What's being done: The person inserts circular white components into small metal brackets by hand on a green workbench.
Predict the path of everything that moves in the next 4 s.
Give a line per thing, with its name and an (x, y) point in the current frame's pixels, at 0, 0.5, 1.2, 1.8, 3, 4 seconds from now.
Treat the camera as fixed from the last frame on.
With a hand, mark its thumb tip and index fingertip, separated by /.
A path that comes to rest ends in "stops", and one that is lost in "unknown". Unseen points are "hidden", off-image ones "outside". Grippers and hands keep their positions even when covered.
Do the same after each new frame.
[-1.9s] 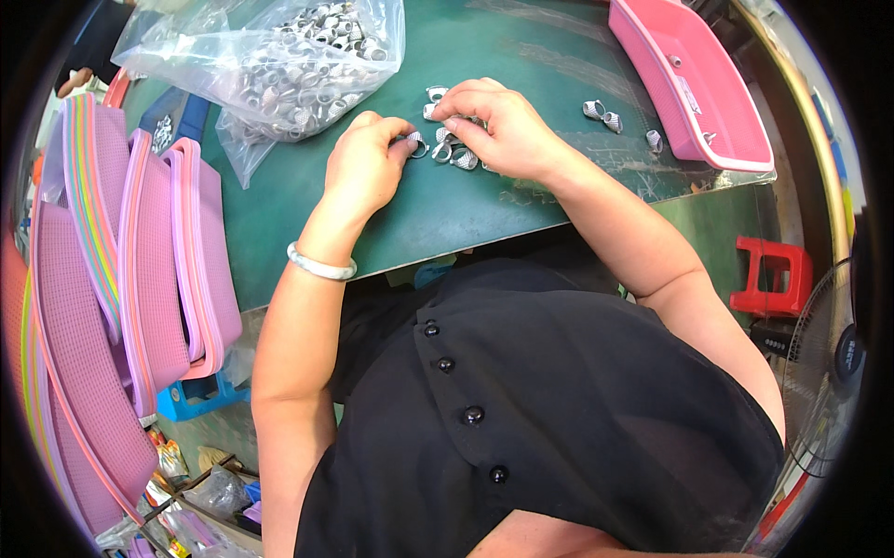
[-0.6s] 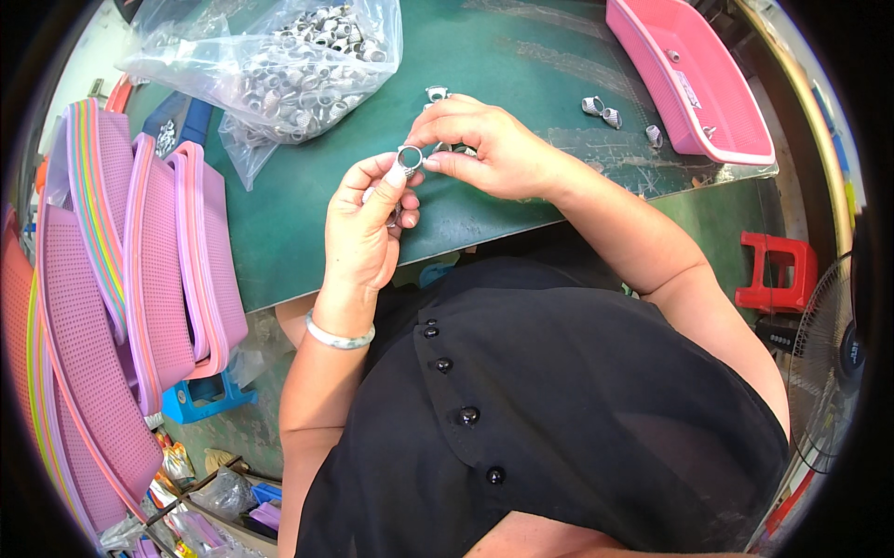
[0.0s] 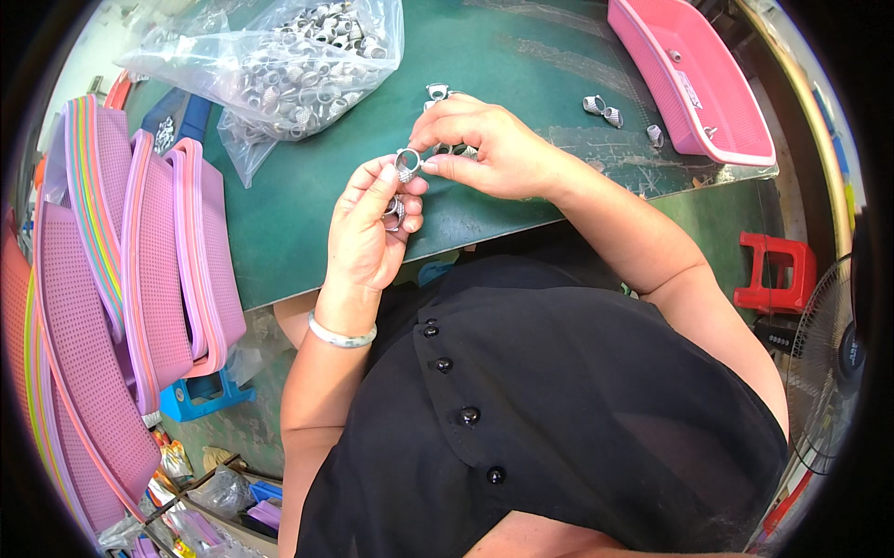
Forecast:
silver metal ring bracket: (393, 213) (394, 218) (370, 207) (379, 203) (394, 206) hidden
silver metal ring bracket: (407, 163) (409, 168) (409, 171) (412, 170) (409, 219) (402, 216)
left hand: (387, 167)/(400, 162) (400, 178)/(395, 161) (413, 192)/(382, 155) (423, 183)/(405, 156) (385, 161)/(418, 175) (401, 178)/(405, 160)
right hand: (434, 165)/(422, 150) (434, 172)/(429, 157) (432, 183)/(416, 153) (438, 184)/(413, 156) (426, 152)/(428, 158) (431, 173)/(422, 148)

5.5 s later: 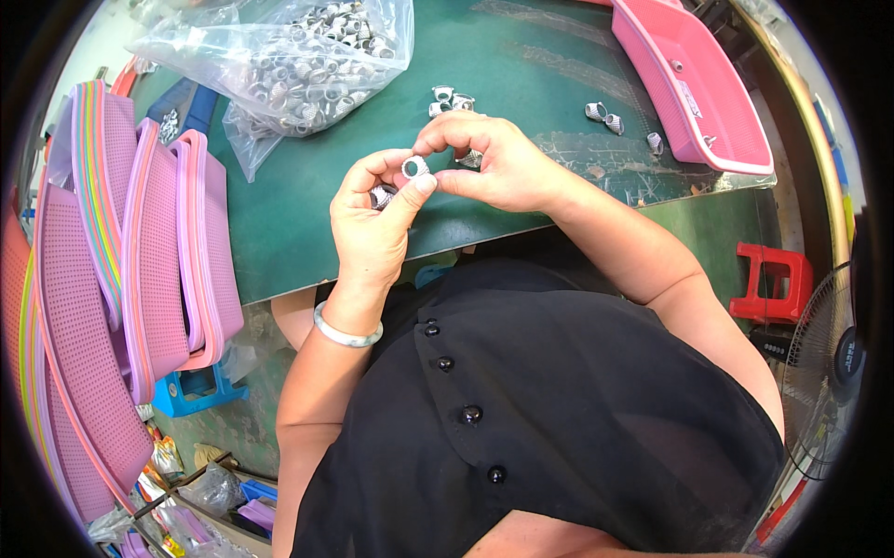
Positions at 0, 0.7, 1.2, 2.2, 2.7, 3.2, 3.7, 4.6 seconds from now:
silver metal ring bracket: (380, 197) (254, 26) hidden hidden hidden hidden hidden hidden
silver metal ring bracket: (413, 167) outside hidden hidden hidden hidden hidden hidden
silver metal ring bracket: hidden hidden hidden (434, 85) (433, 86) (437, 94) (436, 96) (410, 129)
left hand: (429, 180)/(411, 155) outside (440, 91)/(442, 81) (432, 95)/(426, 85) (429, 94)/(430, 85) (445, 111)/(421, 84) (447, 109)/(430, 85) (416, 93)/(421, 94)
right hand: (440, 183)/(424, 156) (471, 120)/(461, 110) (481, 90)/(469, 83) (456, 92)/(438, 75) (455, 92)/(443, 85) (460, 109)/(446, 86) (461, 107)/(443, 90) (467, 101)/(462, 90)

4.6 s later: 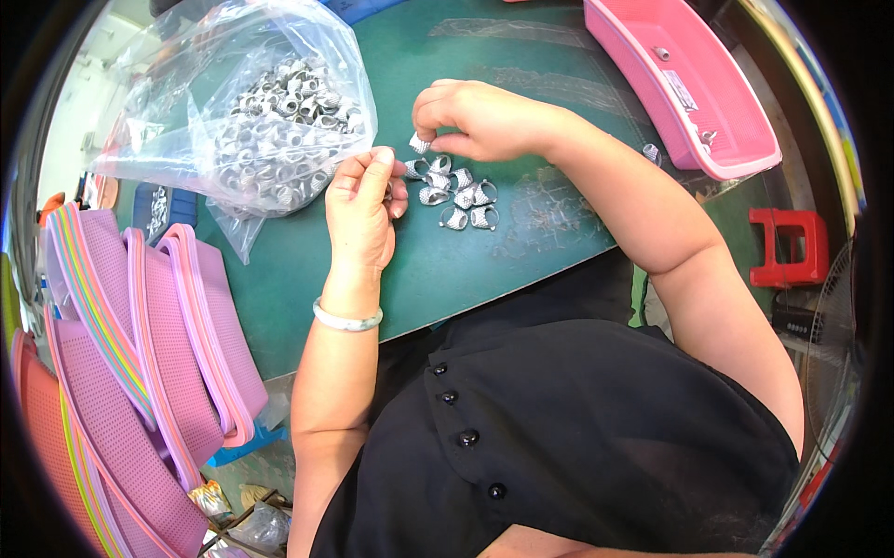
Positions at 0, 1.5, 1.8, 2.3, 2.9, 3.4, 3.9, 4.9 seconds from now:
silver metal ring bracket: (387, 194) (374, 186) (374, 185) (377, 190) (388, 203) (395, 211) stops
silver metal ring bracket: (420, 142) (410, 149) (409, 151) (409, 164) (388, 193) (398, 202) (399, 203) hidden
silver metal ring bracket: hidden hidden hidden hidden (427, 148) (411, 156) stops
left hand: (384, 155)/(391, 152) (413, 170)/(386, 143) (415, 171)/(386, 140) (421, 170)/(398, 153) (382, 154)/(395, 156) (388, 157)/(417, 169) (392, 159)/(424, 165) (411, 175)/(400, 153)
right hand: (441, 149)/(434, 139) (434, 159)/(416, 137) (435, 161)/(410, 139) (439, 173)/(416, 154) (441, 147)/(437, 140) (424, 145)/(422, 145) (428, 148)/(431, 148) (438, 167)/(411, 149)

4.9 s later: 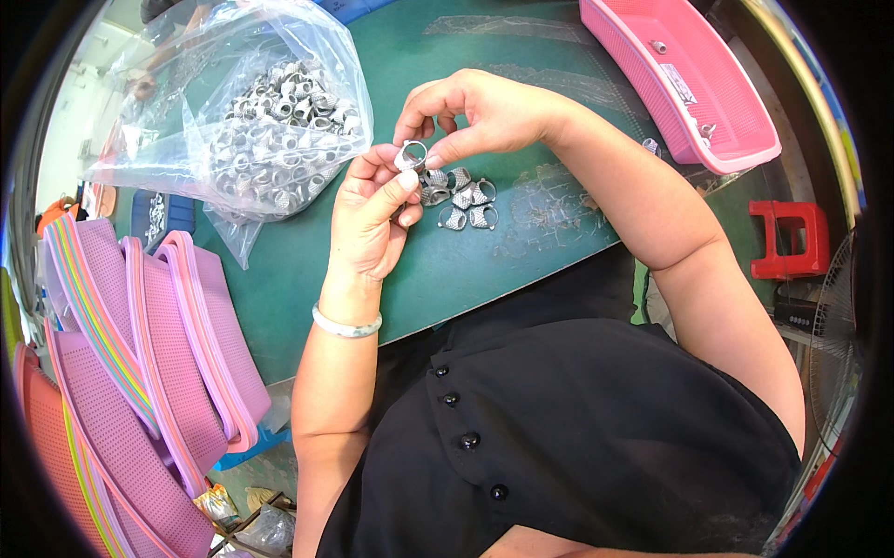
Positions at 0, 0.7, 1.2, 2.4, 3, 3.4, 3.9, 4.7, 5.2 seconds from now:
silver metal ring bracket: (398, 216) (381, 209) (370, 204) (386, 210) (384, 211) (384, 211) hidden hidden hidden
silver metal ring bracket: (411, 156) (409, 160) (375, 178) (387, 197) (386, 198) (386, 198) (377, 184) (379, 188) (270, 142)
silver metal ring bracket: (413, 169) (413, 169) (413, 169) (402, 153) (400, 155) (399, 155) (406, 153) (410, 163) (305, 87)
left hand: (408, 175)/(397, 153) (414, 172)/(394, 152) (355, 157)/(372, 156) (385, 157)/(395, 155) (380, 158)/(397, 153) (380, 159)/(397, 154) (403, 170)/(389, 147) (423, 173)/(404, 150) (329, 101)/(296, 78)
right hand: (436, 167)/(408, 149) (436, 168)/(409, 150) (431, 149)/(410, 148) (423, 143)/(405, 139) (423, 150)/(406, 144) (421, 151)/(409, 146) (429, 158)/(404, 138) (432, 161)/(388, 135) (447, 169)/(428, 166)

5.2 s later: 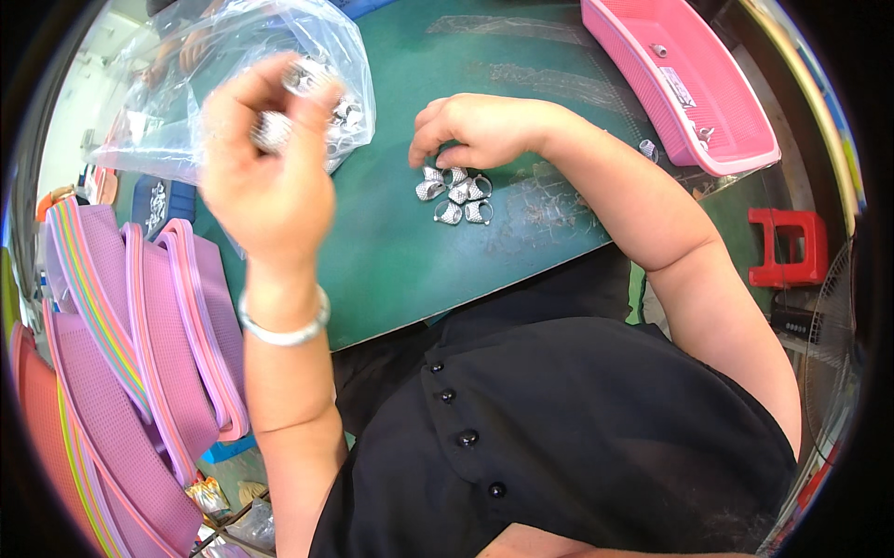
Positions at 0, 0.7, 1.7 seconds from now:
silver metal ring bracket: (433, 174) (415, 172) (401, 182)
left hand: (329, 94)/(297, 71) (401, 177)/(403, 181) (405, 190)/(389, 175)
right hand: (444, 165)/(426, 162) (438, 171)/(425, 165) (426, 181)/(400, 166)

